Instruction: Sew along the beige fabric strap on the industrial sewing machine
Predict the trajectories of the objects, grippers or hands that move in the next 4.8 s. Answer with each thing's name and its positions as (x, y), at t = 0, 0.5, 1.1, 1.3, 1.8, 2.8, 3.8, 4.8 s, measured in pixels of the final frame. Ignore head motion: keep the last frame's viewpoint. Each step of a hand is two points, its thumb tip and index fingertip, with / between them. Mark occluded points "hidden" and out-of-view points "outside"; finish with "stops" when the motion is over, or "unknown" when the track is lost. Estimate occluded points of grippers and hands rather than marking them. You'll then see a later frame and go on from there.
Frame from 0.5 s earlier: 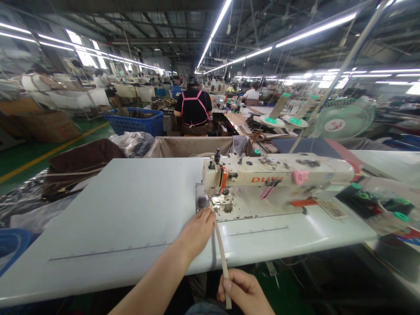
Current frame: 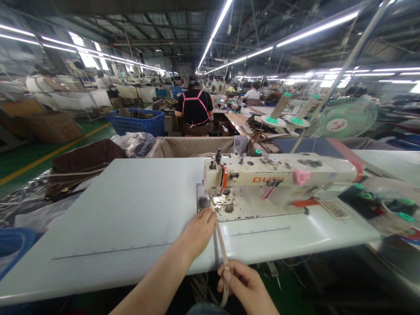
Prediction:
right hand: (223, 269)/(219, 277) (224, 270)/(220, 284) (225, 272)/(222, 291) (225, 270)/(222, 290) unknown

